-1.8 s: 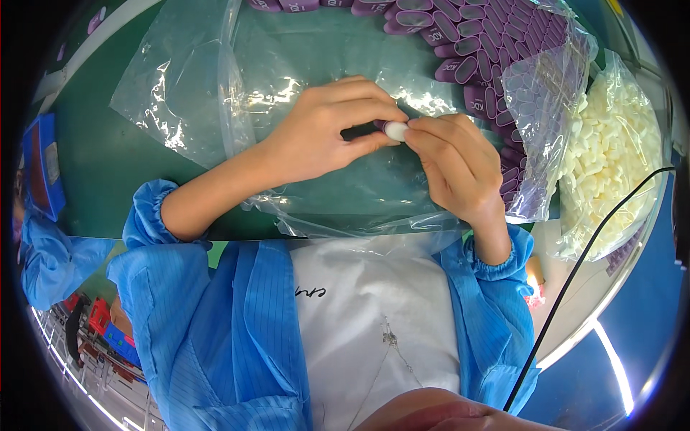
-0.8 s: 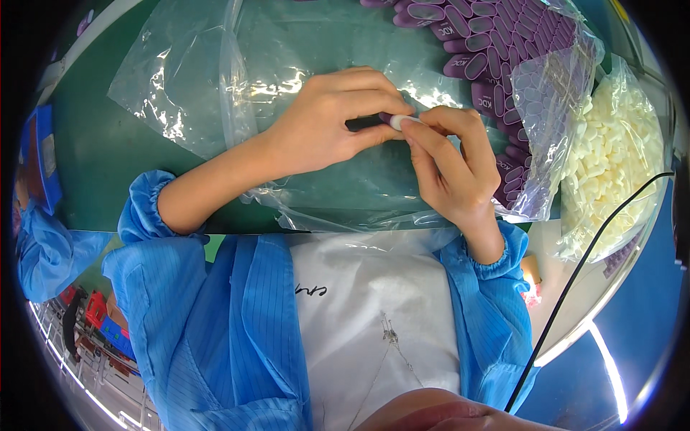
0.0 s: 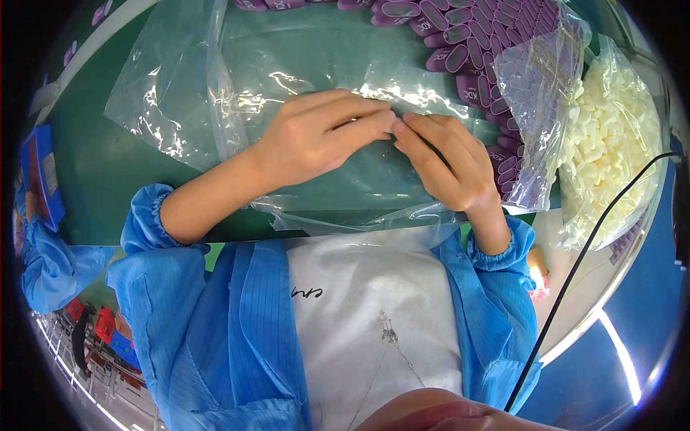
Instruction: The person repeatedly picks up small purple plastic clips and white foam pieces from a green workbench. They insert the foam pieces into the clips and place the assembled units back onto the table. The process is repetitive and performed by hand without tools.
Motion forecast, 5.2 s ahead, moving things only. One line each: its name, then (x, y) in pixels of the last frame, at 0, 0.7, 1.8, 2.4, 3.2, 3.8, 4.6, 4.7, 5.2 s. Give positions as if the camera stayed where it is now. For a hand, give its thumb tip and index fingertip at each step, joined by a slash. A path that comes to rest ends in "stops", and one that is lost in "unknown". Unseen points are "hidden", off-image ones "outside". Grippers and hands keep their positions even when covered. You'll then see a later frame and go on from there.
purple plastic clip: (248, 2) outside hidden hidden hidden hidden hidden hidden hidden
purple plastic clip: hidden hidden (426, 120) (388, 119) (391, 122) (434, 95) outside hidden hidden
white foam piece: hidden hidden (434, 123) (396, 114) (400, 116) (355, 84) hidden hidden hidden
right hand: (408, 144)/(404, 122) (576, 164)/(583, 159) (438, 132)/(441, 116) (403, 125)/(406, 116) (424, 144)/(420, 121) (502, 153)/(516, 143) (566, 208)/(578, 196) (573, 200)/(589, 191) (444, 145)/(459, 107)

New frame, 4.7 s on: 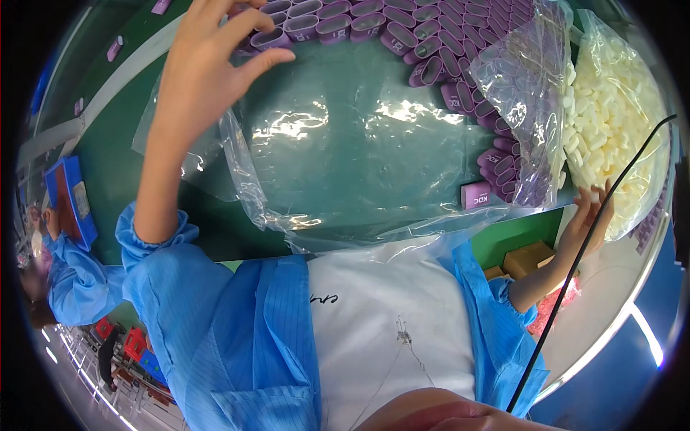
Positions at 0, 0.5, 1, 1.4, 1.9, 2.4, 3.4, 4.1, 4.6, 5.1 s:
purple plastic clip: hidden (374, 128) (371, 142) (365, 139) (389, 139) (338, 90) outside (152, 9) stops
white foam piece: hidden (432, 138) (386, 143) (378, 141) (385, 143) (314, 79) outside hidden hidden hidden
purple plastic clip: hidden hidden hidden hidden hidden hidden hidden (249, 44) (258, 45) (371, 145)
white foam piece: hidden hidden hidden hidden hidden hidden hidden hidden (551, 158) (376, 154)
left hand: (264, 34)/(263, 17) (369, 137)/(369, 87) (381, 150)/(387, 128) (380, 150)/(383, 128) (373, 150)/(384, 126) (372, 149)/(388, 123) (182, 20)/outside (238, 17)/outside (258, 67)/(241, 60) (378, 155)/(381, 138)
right hand: (584, 191)/(600, 179) (430, 154)/(435, 117) (397, 153)/(393, 141) (398, 159)/(388, 143) (404, 154)/(403, 143) (406, 157)/(406, 142) (575, 178)/(582, 175) (562, 178)/(566, 177) (544, 162)/(559, 152) (394, 167)/(387, 149)

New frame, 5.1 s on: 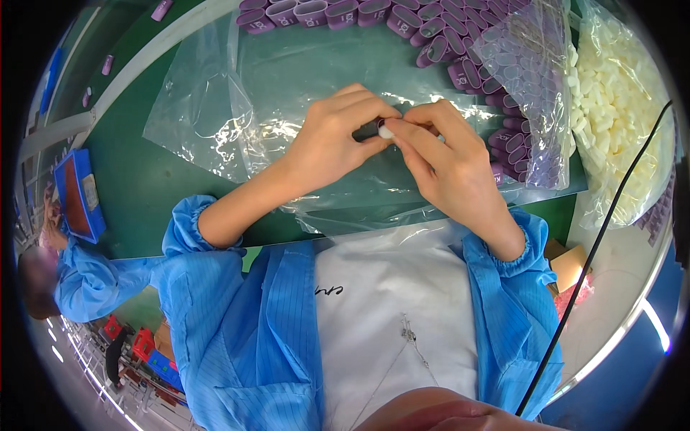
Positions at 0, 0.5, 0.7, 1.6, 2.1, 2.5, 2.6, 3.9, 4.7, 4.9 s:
purple plastic clip: (381, 125) (376, 126) (379, 126) (392, 121) (169, 12) (143, 36) stops
purple plastic clip: hidden hidden hidden hidden hidden (255, 26) (255, 26) (375, 132) stops
white foam piece: hidden hidden hidden hidden hidden (591, 121) (589, 114) (384, 134) (393, 139) (395, 140)
left hand: (388, 136)/(391, 118) (392, 141)/(394, 119) (394, 142)/(396, 120) (389, 143)/(390, 120) (166, 7)/outside (239, 23)/(229, 3) (246, 32)/(231, 14) (390, 144)/(396, 111) (389, 148)/(395, 121) (390, 147)/(395, 122)
right hand: (404, 146)/(396, 125) (408, 142)/(399, 124) (418, 144)/(408, 123) (418, 145)/(411, 127) (570, 115)/(577, 116) (583, 119)/(587, 120) (579, 116)/(584, 113) (401, 145)/(394, 130) (414, 151)/(413, 133) (410, 149)/(413, 134)

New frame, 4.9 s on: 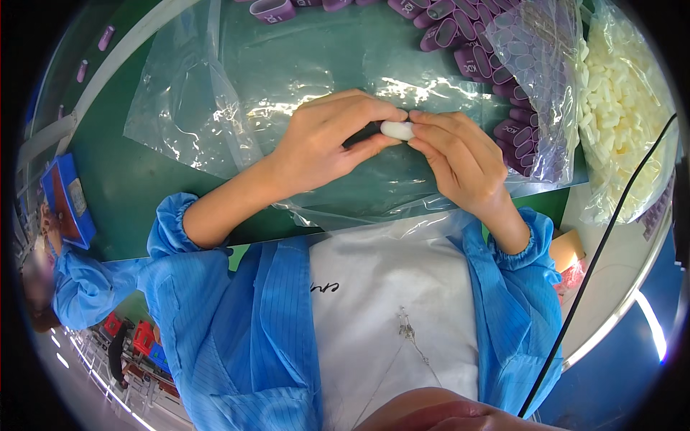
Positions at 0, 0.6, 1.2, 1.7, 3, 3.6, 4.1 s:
purple plastic clip: (376, 128) (373, 101) (370, 73) outside (92, 43) stops
white foam piece: (397, 130) (405, 136) (336, 82) outside hidden hidden hidden
purple plastic clip: hidden hidden hidden hidden (396, 134) (388, 129) (365, 131)
white foam piece: hidden hidden hidden (569, 155) (429, 143) (400, 138) (385, 128)
left hand: (391, 137)/(397, 112) (395, 146)/(400, 128) (313, 80)/(320, 51) outside (390, 147)/(398, 106) (385, 140)/(390, 115) (384, 138)/(388, 117)
right hand: (413, 139)/(417, 125) (409, 134)/(413, 118) (463, 162)/(482, 121) (561, 166)/(567, 161) (426, 153)/(438, 137) (420, 149)/(416, 136) (410, 149)/(399, 124)

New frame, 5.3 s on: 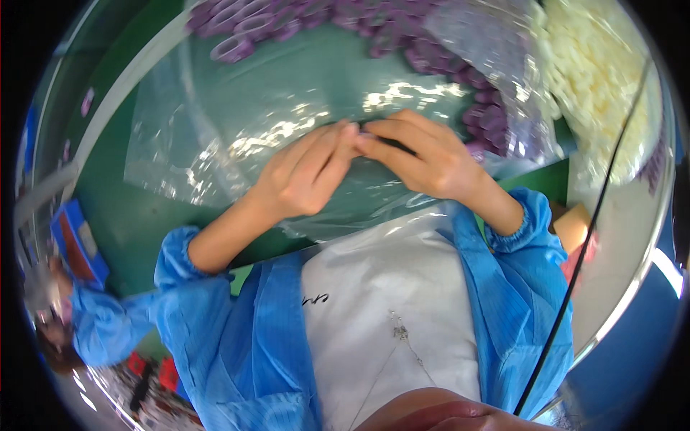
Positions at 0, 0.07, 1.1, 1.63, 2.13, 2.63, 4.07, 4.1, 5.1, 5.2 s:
purple plastic clip: (232, 48) (232, 48) (232, 48) (352, 129) (344, 130) (345, 131) (349, 134) (348, 133) (115, 80) (101, 80)
white foam piece: hidden hidden (573, 139) (385, 138) (357, 131) (358, 131) (365, 135) (364, 134) hidden hidden
left hand: (348, 147)/(351, 125) (343, 149)/(345, 127) (211, 57)/(198, 18) (358, 150)/(350, 115) (360, 139)/(359, 117) (357, 139)/(358, 120) (358, 144)/(365, 121) (358, 144)/(366, 121) (166, 33)/(162, 11) (197, 37)/(189, 14)
right hand: (384, 159)/(363, 135) (385, 156)/(370, 130) (570, 145)/(578, 138) (391, 148)/(394, 132) (372, 141)/(371, 132) (392, 149)/(379, 130) (384, 158)/(375, 137) (383, 158)/(374, 136) (550, 158)/(556, 154) (538, 157)/(545, 153)

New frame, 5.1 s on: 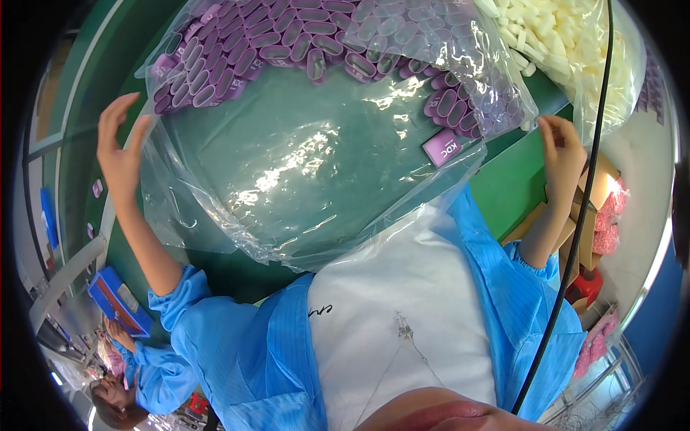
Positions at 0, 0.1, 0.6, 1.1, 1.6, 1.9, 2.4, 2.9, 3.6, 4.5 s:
purple plastic clip: hidden hidden (191, 124) (309, 172) (310, 170) (311, 170) (331, 160) (328, 161) (233, 150) hidden
white foam piece: hidden hidden (513, 103) (319, 167) (320, 168) (320, 168) (326, 170) (327, 168) (217, 162) hidden
left hand: (140, 114)/(129, 96) (166, 111)/(152, 94) (199, 140)/(190, 138) (336, 174)/(314, 137) (335, 172)/(315, 135) (338, 173)/(319, 142) (339, 177)/(325, 158) (331, 177)/(312, 175) (221, 161)/(201, 146) (165, 109)/(154, 98)
right hand: (540, 121)/(545, 114) (528, 124)/(535, 117) (505, 112)/(512, 106) (341, 174)/(331, 167) (349, 175)/(335, 163) (344, 170)/(333, 159) (340, 174)/(336, 163) (339, 178)/(332, 165) (472, 94)/(478, 76) (534, 90)/(539, 66)

